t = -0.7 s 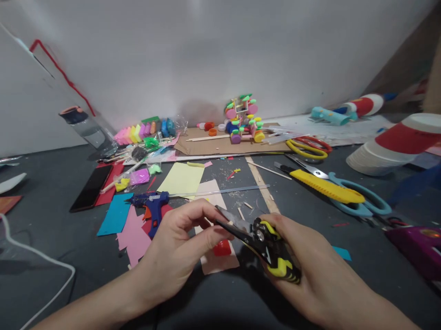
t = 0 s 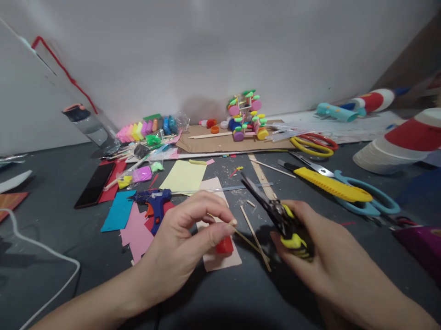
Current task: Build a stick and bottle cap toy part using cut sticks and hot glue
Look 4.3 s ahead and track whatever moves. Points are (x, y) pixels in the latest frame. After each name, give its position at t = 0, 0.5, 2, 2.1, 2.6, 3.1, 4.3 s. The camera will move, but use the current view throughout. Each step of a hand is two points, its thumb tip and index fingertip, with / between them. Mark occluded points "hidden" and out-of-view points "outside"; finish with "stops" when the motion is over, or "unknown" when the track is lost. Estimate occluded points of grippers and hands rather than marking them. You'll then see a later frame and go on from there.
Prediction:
black and yellow snips: (283, 222) (275, 210) (270, 218) (270, 218) (283, 217) (242, 237) hidden
short wooden stick: (232, 224) (206, 213) hidden hidden hidden hidden hidden
long wooden stick: (255, 237) (255, 237) (238, 275) (233, 271) (207, 225) (194, 227) hidden
left hand: (234, 223)/(233, 227) (214, 195)/(206, 206) (230, 242)/(240, 252) (235, 247)/(244, 274) (200, 228)/(216, 257) (177, 226)/(190, 221) (184, 229)/(197, 224)
right hand: (275, 234)/(272, 221) (268, 217)/(274, 199) (211, 264)/(231, 268) (216, 263)/(233, 270) (290, 230)/(286, 206) (258, 254)/(233, 214) unknown

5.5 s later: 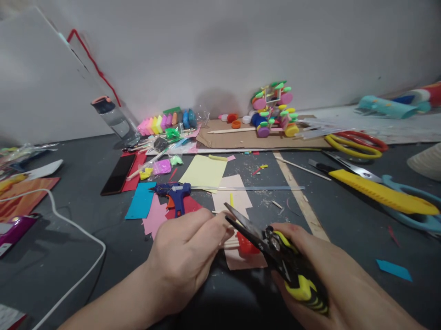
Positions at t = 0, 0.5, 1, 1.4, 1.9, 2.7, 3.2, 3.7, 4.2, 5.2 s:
black and yellow snips: (283, 258) (289, 254) (287, 259) (289, 255) (283, 262) (285, 265) (299, 210) (297, 225) (353, 238) (353, 238)
short wooden stick: hidden hidden hidden hidden hidden hidden (208, 233) hidden hidden (255, 254)
long wooden stick: hidden (233, 226) (232, 227) (232, 228) hidden hidden (220, 225) (209, 263) (256, 265) (279, 209)
left hand: (224, 224)/(228, 240) (224, 228)/(236, 235) (225, 227)/(224, 250) (227, 228)/(232, 237) (225, 236)/(225, 244) (225, 237)/(224, 251) (226, 229)/(233, 240) (199, 243)/(250, 231) (243, 274)/(261, 222) (264, 241)/(279, 266)
right hand: (278, 264)/(265, 240) (285, 263)/(274, 249) (283, 268)/(264, 245) (273, 268)/(259, 234) (287, 270)/(266, 243) (288, 276)/(269, 255) (299, 218)/(296, 202) (287, 232)/(274, 215) (262, 269)/(279, 308) (253, 235)/(262, 253)

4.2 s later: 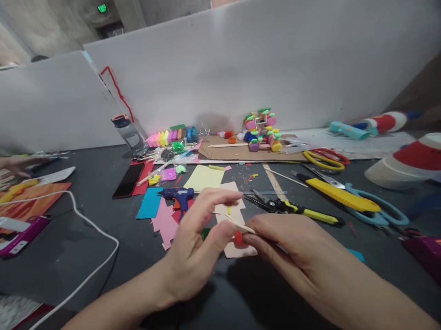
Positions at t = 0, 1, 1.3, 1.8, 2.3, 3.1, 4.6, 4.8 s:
black and yellow snips: (288, 209) (288, 209) (288, 209) (288, 209) (288, 209) (288, 209) (286, 216) (283, 218)
short wooden stick: hidden (243, 229) (240, 232) (243, 234) (246, 236) (246, 240) (234, 217) (234, 217)
long wooden stick: (243, 227) (259, 198) (251, 196) (255, 201) (256, 202) (258, 205) (249, 189) (249, 191)
left hand: (233, 222)/(245, 201) (249, 219)/(259, 237) (250, 221)/(257, 242) (250, 224)/(258, 244) (253, 237)/(257, 252) (251, 247)/(254, 264) (240, 221)/(242, 238) (239, 221)/(241, 238)
right hand: (246, 232)/(258, 259) (242, 216)/(248, 229) (240, 218)/(251, 231) (239, 219)/(250, 229) (242, 220)/(252, 227) (240, 223)/(253, 231) (296, 225)/(298, 210) (292, 240)/(294, 212)

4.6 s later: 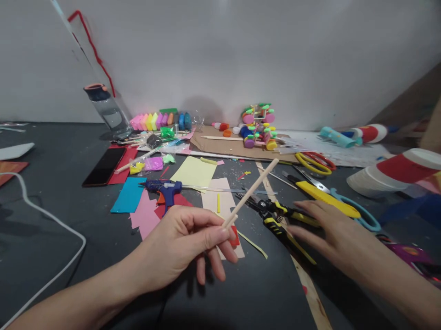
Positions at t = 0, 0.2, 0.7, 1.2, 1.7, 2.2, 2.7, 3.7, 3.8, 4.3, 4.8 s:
black and yellow snips: (277, 217) (273, 219) (305, 251) (284, 259) (281, 257) (293, 253) (288, 255) (275, 258) (275, 259) (270, 256) (269, 258)
short wooden stick: (231, 223) (231, 223) (232, 228) (232, 239) (231, 242) (239, 250) hidden hidden hidden hidden hidden
long wooden stick: (251, 192) (250, 193) (246, 196) (244, 205) (241, 209) (272, 206) (264, 201) (242, 201) (242, 201) (245, 201) (241, 200)
left hand: (238, 229)/(238, 249) (237, 228)/(237, 248) (234, 237)/(233, 255) (233, 249)/(232, 269) (234, 250)/(231, 271) (238, 259)/(233, 275) (236, 231)/(227, 238) (222, 225)/(205, 252) (223, 226)/(206, 254) (218, 224)/(210, 247) (217, 227)/(203, 252)
right hand: (286, 228)/(288, 211) (279, 241)/(284, 213) (312, 268)/(289, 224) (299, 267)/(268, 233) (295, 271)/(267, 237) (303, 272)/(277, 236) (298, 271)/(269, 237) (262, 271)/(249, 233) (265, 272)/(251, 235) (276, 272)/(260, 244) (274, 273)/(257, 244)

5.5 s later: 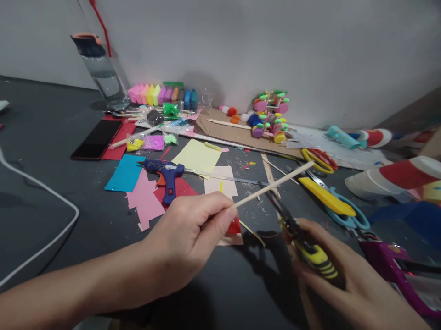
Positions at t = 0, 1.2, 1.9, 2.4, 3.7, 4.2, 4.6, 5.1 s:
black and yellow snips: (302, 242) (324, 222) (324, 222) (287, 217) (305, 229) (274, 235) (267, 228) (269, 227)
long wooden stick: (271, 186) (230, 212) (244, 203) (253, 196) stops
short wooden stick: hidden hidden (236, 219) (239, 204) (240, 214) (238, 210) stops
left hand: (231, 209)/(230, 232) (210, 212)/(211, 225) (237, 217)/(252, 226) (245, 203)/(248, 228) (244, 216)/(247, 230) (240, 212)/(255, 224) (233, 205)/(241, 224) (240, 208)/(248, 225)
right hand: (291, 249)/(287, 217) (248, 210)/(242, 225) (255, 192)/(244, 192) (290, 231)/(294, 212) (318, 245)/(304, 218) (279, 254)/(263, 210) (271, 248)/(260, 210) (260, 244)/(246, 211)

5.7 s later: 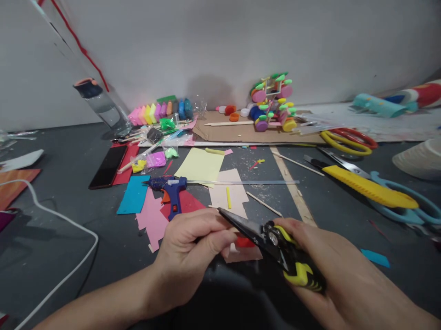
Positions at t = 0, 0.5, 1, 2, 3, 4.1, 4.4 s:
black and yellow snips: (280, 247) (283, 251) (304, 229) (313, 207) stops
long wooden stick: (264, 204) (264, 204) (264, 204) (264, 204) (229, 226) (224, 216) (237, 236)
short wooden stick: (233, 230) (233, 228) (232, 223) (223, 235) (219, 256) (225, 240) (199, 219)
left hand: (234, 228)/(242, 260) (233, 224)/(239, 254) (232, 224)/(246, 234) (231, 211)/(235, 232) (242, 230)/(236, 248) (228, 214)/(228, 235) (214, 196)/(213, 222)
right hand: (294, 258)/(270, 231) (292, 262)/(271, 230) (296, 234)/(287, 210) (282, 213)/(282, 219) (235, 238)/(245, 252) (237, 241)/(243, 260) (266, 247)/(279, 275)

